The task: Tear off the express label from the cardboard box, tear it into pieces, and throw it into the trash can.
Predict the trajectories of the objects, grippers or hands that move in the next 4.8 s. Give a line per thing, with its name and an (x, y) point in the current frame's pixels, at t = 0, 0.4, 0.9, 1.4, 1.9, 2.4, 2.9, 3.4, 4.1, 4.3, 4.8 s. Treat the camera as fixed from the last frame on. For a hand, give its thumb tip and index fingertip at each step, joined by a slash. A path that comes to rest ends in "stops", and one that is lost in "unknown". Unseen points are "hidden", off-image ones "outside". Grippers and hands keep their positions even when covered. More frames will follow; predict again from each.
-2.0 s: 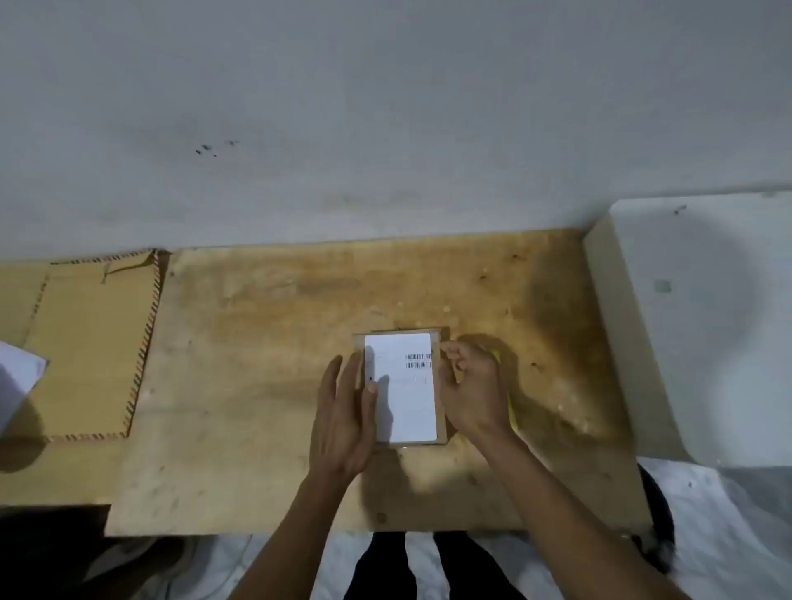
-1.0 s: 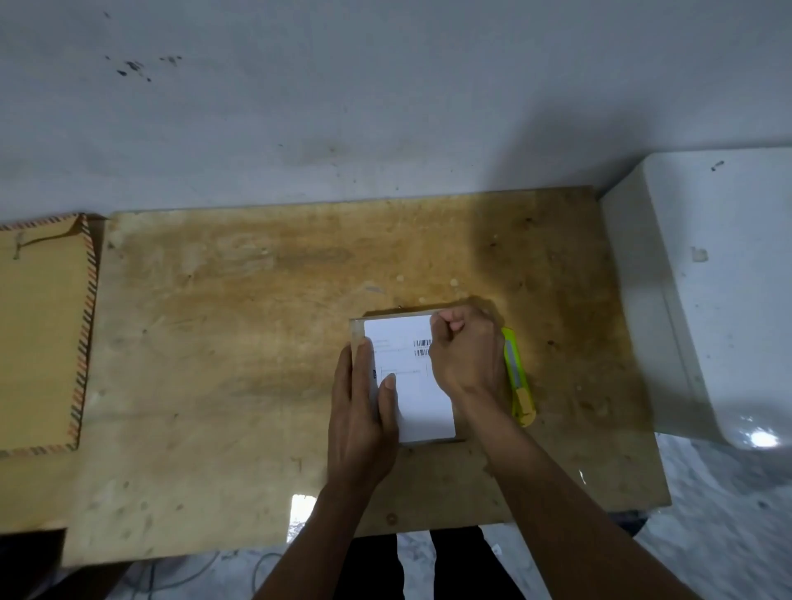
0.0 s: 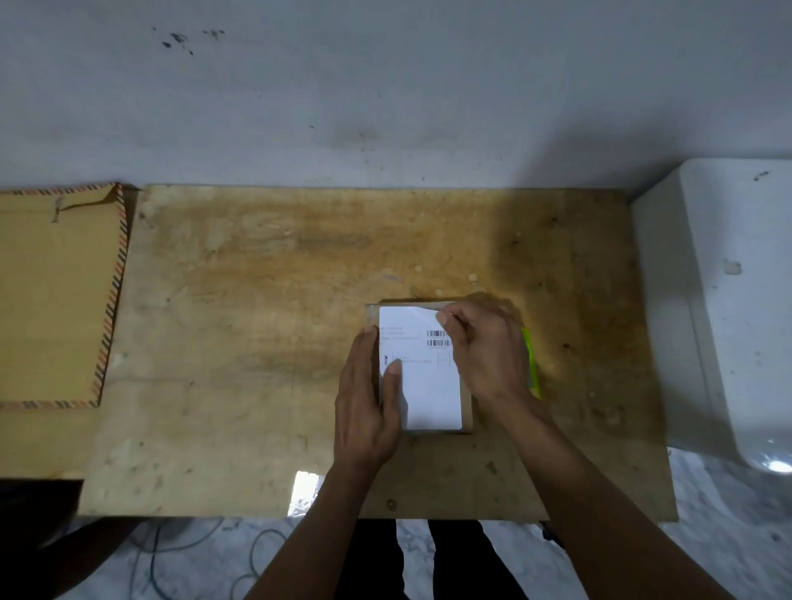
white shipping label: (421, 369) (421, 372) (430, 370) (464, 347) (501, 315) (521, 344) (535, 310) (467, 339) (497, 289) (520, 279) (523, 325)
left hand: (391, 365)/(373, 330) (369, 369)/(368, 334) (369, 367)/(369, 332) (371, 367)/(369, 333) (377, 366)/(366, 330) (519, 355)/(496, 271) (491, 287)/(487, 277) (426, 259)/(431, 265) (415, 190)/(432, 194) (449, 198)/(461, 199) (497, 221)/(496, 237)
right hand: (445, 315)/(442, 316) (454, 321)/(451, 329) (480, 331)/(474, 340) (524, 310)/(513, 321) (551, 280)/(544, 301) (581, 253)/(556, 267) (573, 288)/(561, 253) (505, 254)/(497, 268) (638, 155)/(613, 171) (613, 171)/(593, 173) (552, 211)/(535, 213)

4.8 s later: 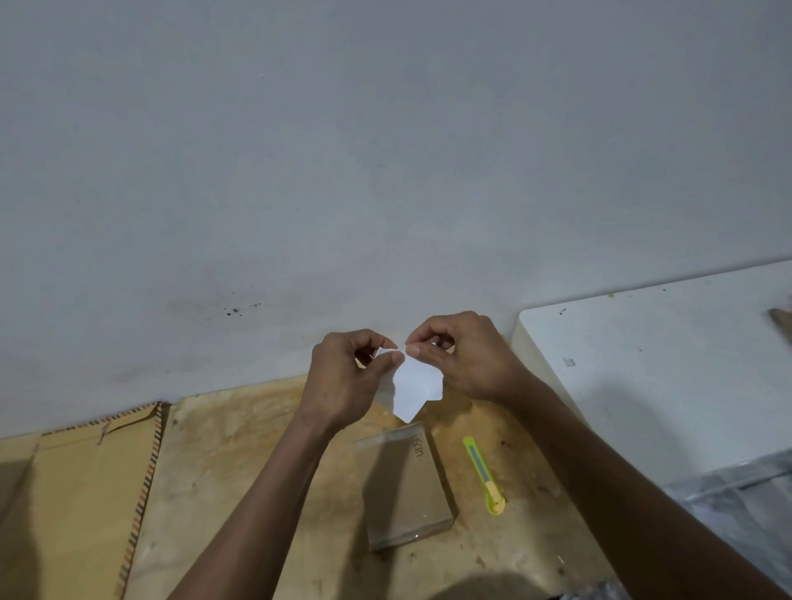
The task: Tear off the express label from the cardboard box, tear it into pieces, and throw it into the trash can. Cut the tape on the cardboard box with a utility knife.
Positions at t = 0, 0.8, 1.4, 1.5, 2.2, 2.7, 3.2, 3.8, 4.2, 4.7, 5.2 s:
white shipping label: (411, 382) (352, 363) (483, 454) (531, 484) outside outside hidden hidden hidden hidden hidden
small white paper scrap: hidden (497, 339) (597, 489) (656, 531) outside hidden hidden hidden hidden hidden hidden
left hand: (395, 352)/(396, 357) (324, 342)/(325, 344) (471, 425)/(466, 425) (520, 454)/(516, 455) outside (686, 598)/(663, 578) (753, 574)/(726, 553) (665, 507)/(647, 489) (426, 560)/(420, 545) (387, 501)/(365, 483) (411, 468)/(382, 456)
right hand: (410, 344)/(407, 346) (503, 312)/(497, 316) (617, 458)/(612, 465) (682, 507)/(675, 515) outside outside outside (742, 505)/(735, 486) (522, 552)/(520, 536) (488, 479)/(489, 470) (487, 480)/(491, 472)

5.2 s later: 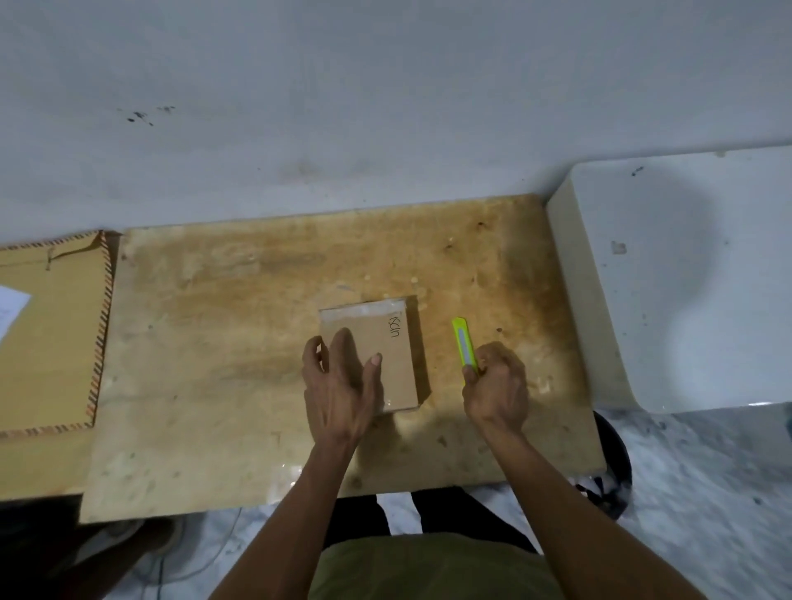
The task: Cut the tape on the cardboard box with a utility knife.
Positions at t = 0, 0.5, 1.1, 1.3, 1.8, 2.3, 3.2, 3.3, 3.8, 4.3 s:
yellow-green utility knife: (467, 353) (459, 350) (393, 290) (388, 285) (378, 291) (366, 296) (364, 299) (365, 300) (361, 301) (382, 299)
right hand: (468, 371)/(476, 363) (470, 355)/(460, 351) (398, 303)/(389, 279) (395, 292)/(389, 281) (381, 293)/(367, 276) (367, 295)/(356, 281) (363, 306)/(357, 289) (365, 307)/(358, 292) (363, 306)/(359, 292) (382, 307)/(382, 292)

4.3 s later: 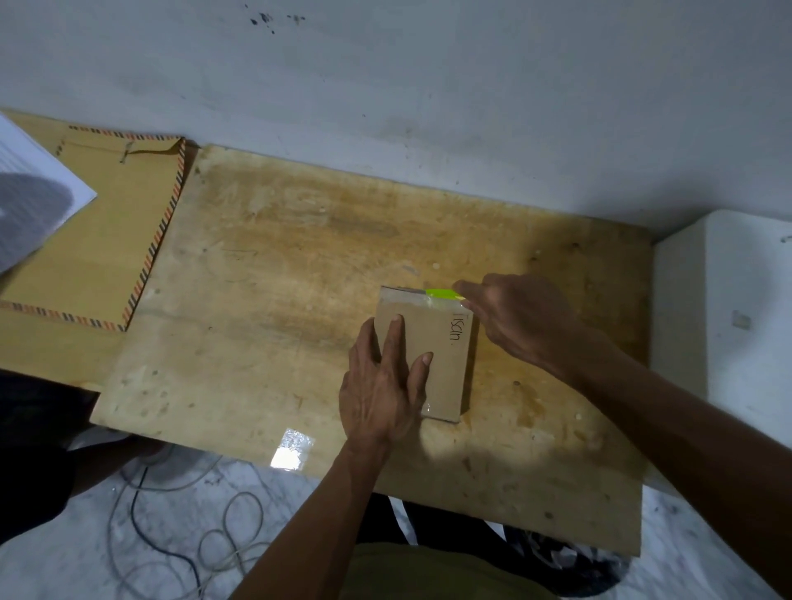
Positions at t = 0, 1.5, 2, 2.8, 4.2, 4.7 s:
yellow-green utility knife: (454, 296) (505, 307) (521, 314) (497, 372) (524, 354) (491, 357)
left hand: (425, 355)/(396, 317) (428, 357)/(401, 319) (428, 356)/(401, 317) (433, 359)/(403, 314) (444, 371)/(433, 304) (442, 368)/(434, 309)
right hand: (457, 306)/(459, 289) (520, 318)/(512, 297) (537, 324)/(524, 304) (497, 380)/(485, 380) (524, 364)/(515, 356) (492, 370)/(501, 339)

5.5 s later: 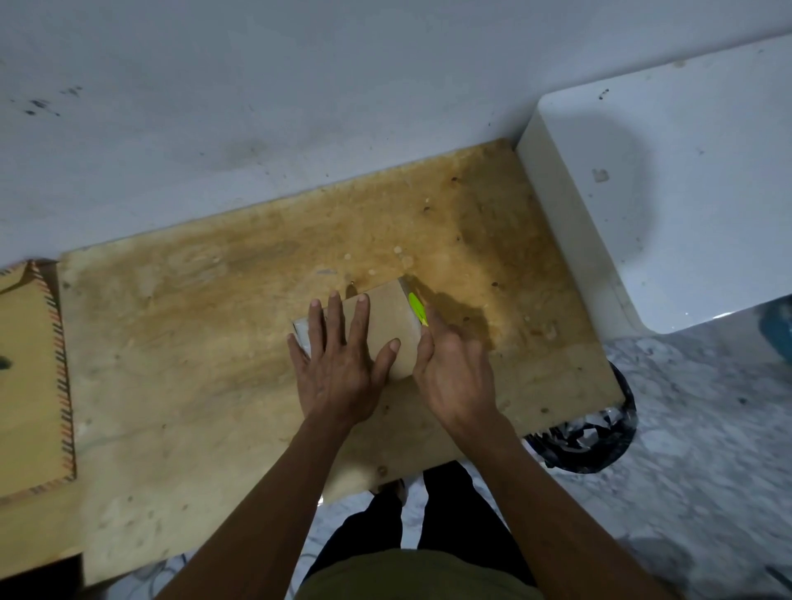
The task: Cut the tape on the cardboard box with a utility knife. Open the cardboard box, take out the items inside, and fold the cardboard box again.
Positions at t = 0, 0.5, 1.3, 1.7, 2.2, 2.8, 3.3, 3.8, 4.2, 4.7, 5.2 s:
small brown cardboard box: (360, 335) (360, 335) (360, 335) (360, 335) (360, 335) (360, 335) (369, 347) (367, 366) (360, 356) (353, 326) (358, 323)
yellow-green utility knife: (421, 315) (429, 336) (457, 395) (496, 408) (491, 304) (462, 293) stops
left hand: (392, 341)/(359, 297) (392, 341)/(359, 296) (391, 341)/(358, 297) (391, 342)/(360, 297) (393, 341)/(360, 295) (392, 339)/(360, 293) (350, 354)/(310, 328) (306, 379)/(289, 351) (277, 354)/(293, 352) (244, 280)/(288, 297) (277, 254)/(280, 261)
right hand: (425, 331)/(425, 292) (437, 351)/(436, 314) (462, 419)/(463, 379) (494, 407)/(493, 420) (493, 315)/(478, 298) (465, 302)/(473, 288) (415, 323)/(413, 293) (408, 343)/(409, 317) (409, 295)/(396, 304) (381, 242)/(380, 247) (364, 237)/(385, 231)

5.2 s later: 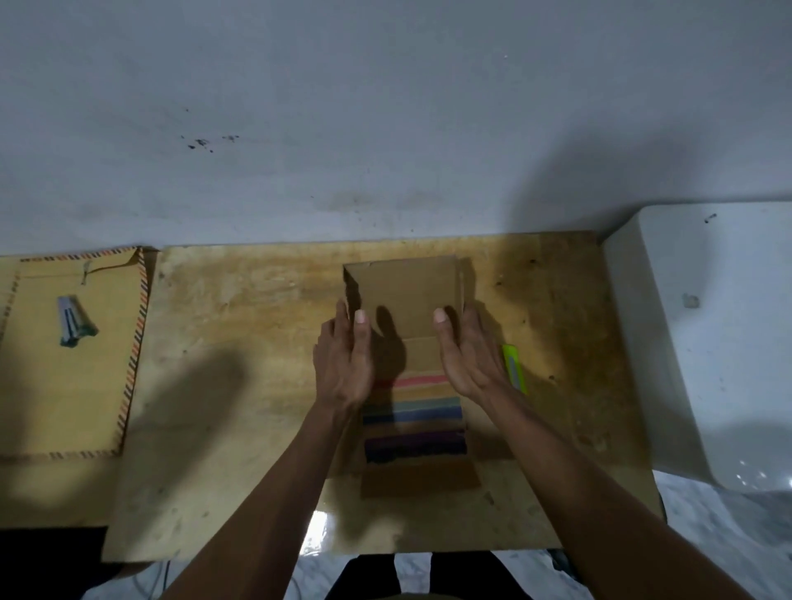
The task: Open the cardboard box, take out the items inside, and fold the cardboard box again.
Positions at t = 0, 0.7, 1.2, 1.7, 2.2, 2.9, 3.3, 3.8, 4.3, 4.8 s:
small brown cardboard box: (410, 384) (410, 385) (401, 394) (400, 403) (400, 405) (400, 398) (400, 435) (402, 471) (399, 459) (401, 460)
left hand: (359, 310)/(353, 306) (386, 371)/(350, 334) (400, 430)/(372, 383) (387, 453)/(354, 407) (380, 382)/(356, 346) (309, 322)/(321, 321) (270, 350)/(330, 353) (360, 423)/(367, 426) (384, 478)/(374, 433) (384, 477)/(361, 430)
right hand: (441, 312)/(458, 303) (426, 367)/(450, 327) (413, 418)/(439, 366) (414, 452)/(439, 403) (422, 373)/(442, 338) (480, 309)/(467, 310) (509, 335)/(457, 347) (440, 427)/(428, 419) (414, 472)/(423, 428) (415, 470)/(424, 428)

